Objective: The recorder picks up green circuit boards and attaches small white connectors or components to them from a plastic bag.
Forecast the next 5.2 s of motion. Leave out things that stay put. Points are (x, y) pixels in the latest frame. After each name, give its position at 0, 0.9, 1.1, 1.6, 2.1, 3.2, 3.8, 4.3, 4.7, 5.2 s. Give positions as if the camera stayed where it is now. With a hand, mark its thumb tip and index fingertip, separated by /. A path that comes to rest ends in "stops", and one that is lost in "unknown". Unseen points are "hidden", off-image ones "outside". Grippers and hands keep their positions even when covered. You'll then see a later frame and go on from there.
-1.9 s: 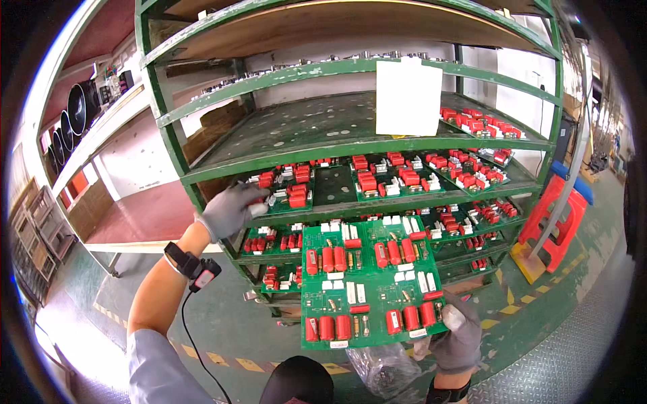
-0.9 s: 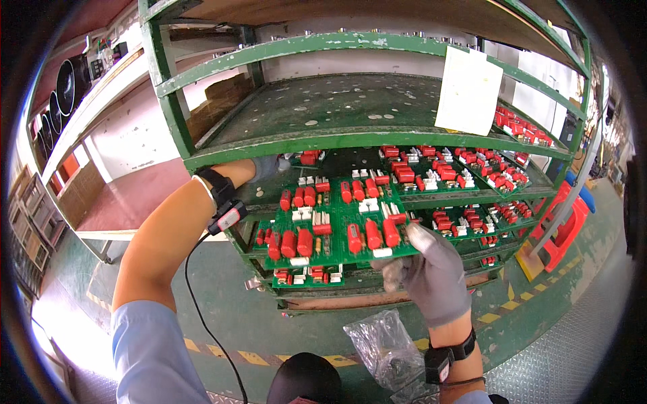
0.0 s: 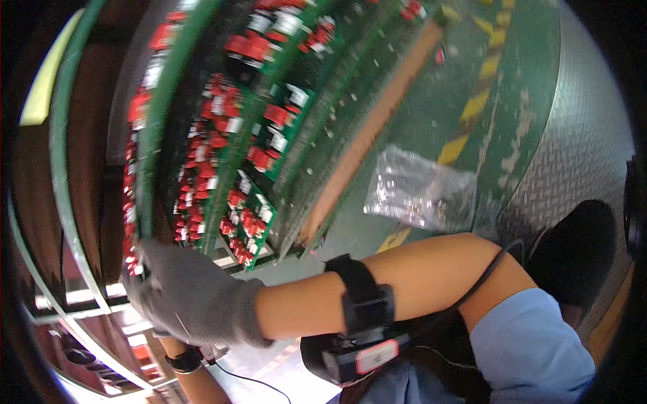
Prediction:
green circuit board with red capacitors: hidden hidden hidden (329, 28) (319, 24) (324, 84) (333, 134) stops
left hand: (146, 278)/(132, 261) (291, 203)/(273, 187) (258, 186)/(245, 180) (321, 99)/(298, 85) (328, 45)/(310, 40) (321, 120)/(310, 104) (312, 186)/(303, 165) (406, 246)/(410, 240) (405, 235)/(411, 232) (392, 232)/(401, 229)
right hand: (133, 282)/(149, 278) (424, 215)/(414, 213) (429, 204)/(417, 204) (446, 180)/(436, 174) (475, 227)/(472, 218) (447, 223)/(439, 211) (431, 214)/(431, 207) (437, 223)/(436, 212) (452, 196)/(445, 200) (453, 202)/(448, 209)

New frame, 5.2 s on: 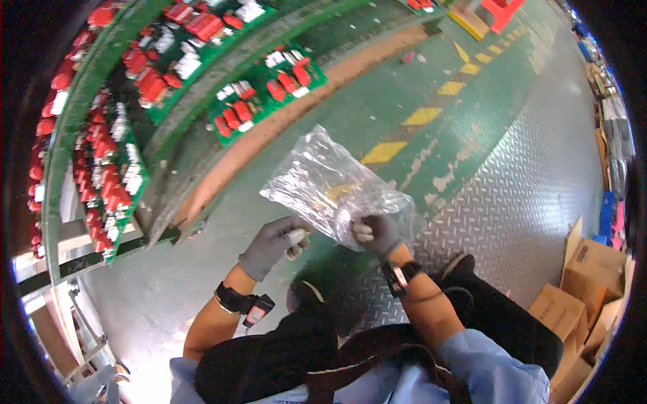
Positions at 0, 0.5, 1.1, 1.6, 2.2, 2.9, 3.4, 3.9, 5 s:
green circuit board with red capacitors: (263, 89) (292, 94) (275, 116) (287, 154) (293, 152) (291, 153) (286, 159) (283, 164) (279, 172)
clear plastic bag of components: (332, 190) (365, 211) stops
left hand: (298, 232)/(308, 229) (242, 114)/(274, 113) (223, 132)/(273, 131) (294, 209)/(313, 184) (312, 229)/(319, 203) (307, 229)/(312, 203) (301, 232)/(304, 204) (292, 218)/(302, 194) (274, 239)/(285, 202)
right hand: (369, 208)/(363, 215) (390, 231)/(388, 236) (381, 214)/(363, 216) (347, 189)/(349, 182) (349, 198)/(354, 192) (340, 201)/(348, 191) (334, 206)/(343, 200) (400, 183)/(375, 177) (406, 164)/(379, 158)

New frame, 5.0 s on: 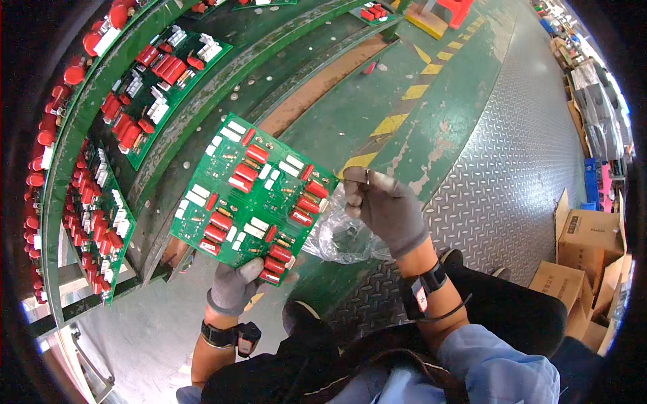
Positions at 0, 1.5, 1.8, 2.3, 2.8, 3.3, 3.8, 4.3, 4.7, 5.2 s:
green circuit board with red capacitors: (255, 200) (252, 215) (252, 213) (256, 208) (262, 212) (274, 221) (275, 220) (277, 220) (279, 226) (283, 233)
left hand: (259, 264)/(265, 227) (272, 284)/(270, 252) (275, 292)/(270, 253) (256, 269)/(262, 236) (263, 271)/(272, 237) (279, 286)/(284, 257) (278, 286)/(281, 257) (281, 285)/(287, 255) (284, 291)/(285, 257) (284, 300)/(288, 270)
right hand: (375, 174)/(348, 173) (337, 197)/(337, 192) (335, 198)/(335, 192) (353, 177)/(336, 180) (368, 171)/(353, 159) (342, 167)/(330, 162) (354, 165)/(337, 162) (341, 171)/(334, 170) (326, 188)/(331, 185) (329, 198)/(333, 193)

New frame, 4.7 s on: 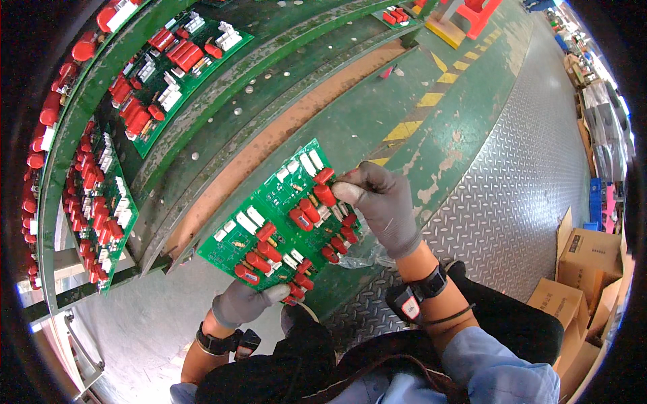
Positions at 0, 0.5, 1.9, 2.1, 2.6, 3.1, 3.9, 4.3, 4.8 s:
green circuit board with red capacitors: (286, 224) (289, 232) (298, 222) (296, 220) (290, 211) (287, 209) (283, 209) (277, 209) (276, 211)
left hand: (286, 291)/(289, 256) (285, 299)/(292, 269) (304, 271)/(310, 246) (305, 273)/(313, 246) (306, 270)/(309, 246) (308, 273)/(306, 251) (301, 272)/(308, 249) (295, 271)/(300, 249) (296, 273)/(299, 239)
right hand: (338, 188)/(343, 186) (341, 200)/(344, 194) (334, 203)/(329, 188) (315, 208)/(312, 196) (304, 217)/(307, 207) (301, 218)/(304, 209) (303, 228)/(297, 209) (312, 237)/(287, 213) (315, 223)/(304, 204)

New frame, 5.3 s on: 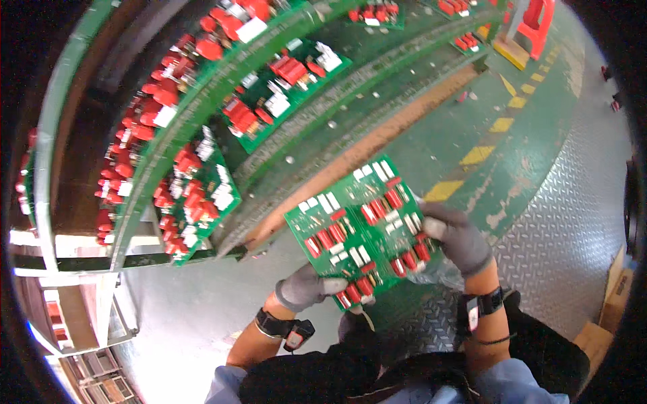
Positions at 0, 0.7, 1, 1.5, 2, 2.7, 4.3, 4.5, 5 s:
green circuit board with red capacitors: (360, 232) (432, 196) (491, 103) (467, 115) (472, 113) (423, 104) (231, 43) hidden hidden
green circuit board with red capacitors: (157, 96) (157, 96) (157, 96) (255, 53) (245, 31) hidden hidden hidden hidden
left hand: (347, 289)/(366, 257) (376, 229)/(382, 200) (254, 110)/(223, 58) (222, 137)/(219, 84) (213, 75)/(210, 42) (201, 98)/(179, 76) (131, 164)/(125, 135) (330, 258)/(325, 223) (264, 119)/(248, 115)
right hand: (427, 227)/(420, 210) (498, 212)/(468, 187) (583, 152)/(538, 112) (564, 146)/(522, 115) (554, 148)/(513, 118) (521, 136)/(479, 120) (243, 114)/(187, 106) (440, 228)/(402, 209) (500, 237)/(480, 222)

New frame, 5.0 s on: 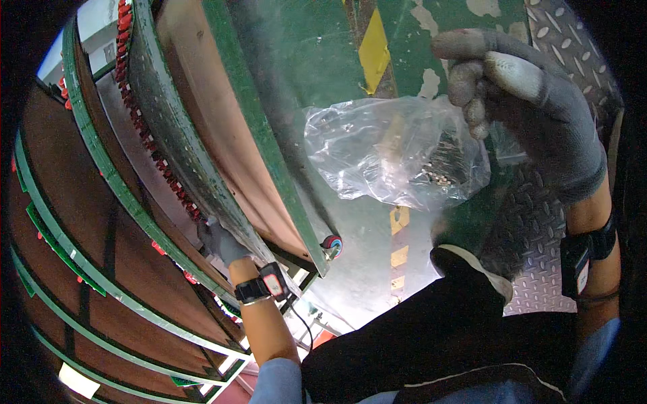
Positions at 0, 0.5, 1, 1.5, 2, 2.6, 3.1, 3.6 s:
green circuit board with red capacitors: (98, 25) (98, 25) (98, 25) (98, 25) (116, 28) (120, 33) (117, 57) (120, 57)
left hand: (210, 214)/(210, 214) (195, 212)/(199, 196) (150, 211)/(153, 182) (120, 61)/(119, 69) (119, 45)/(125, 43) (134, 48)/(133, 56) (148, 82)/(141, 98) unknown
right hand: (501, 57)/(440, 47) (411, 41)/(386, 47) (412, 31)/(405, 23) outside (402, 2)/outside outside outside (135, 32)/outside

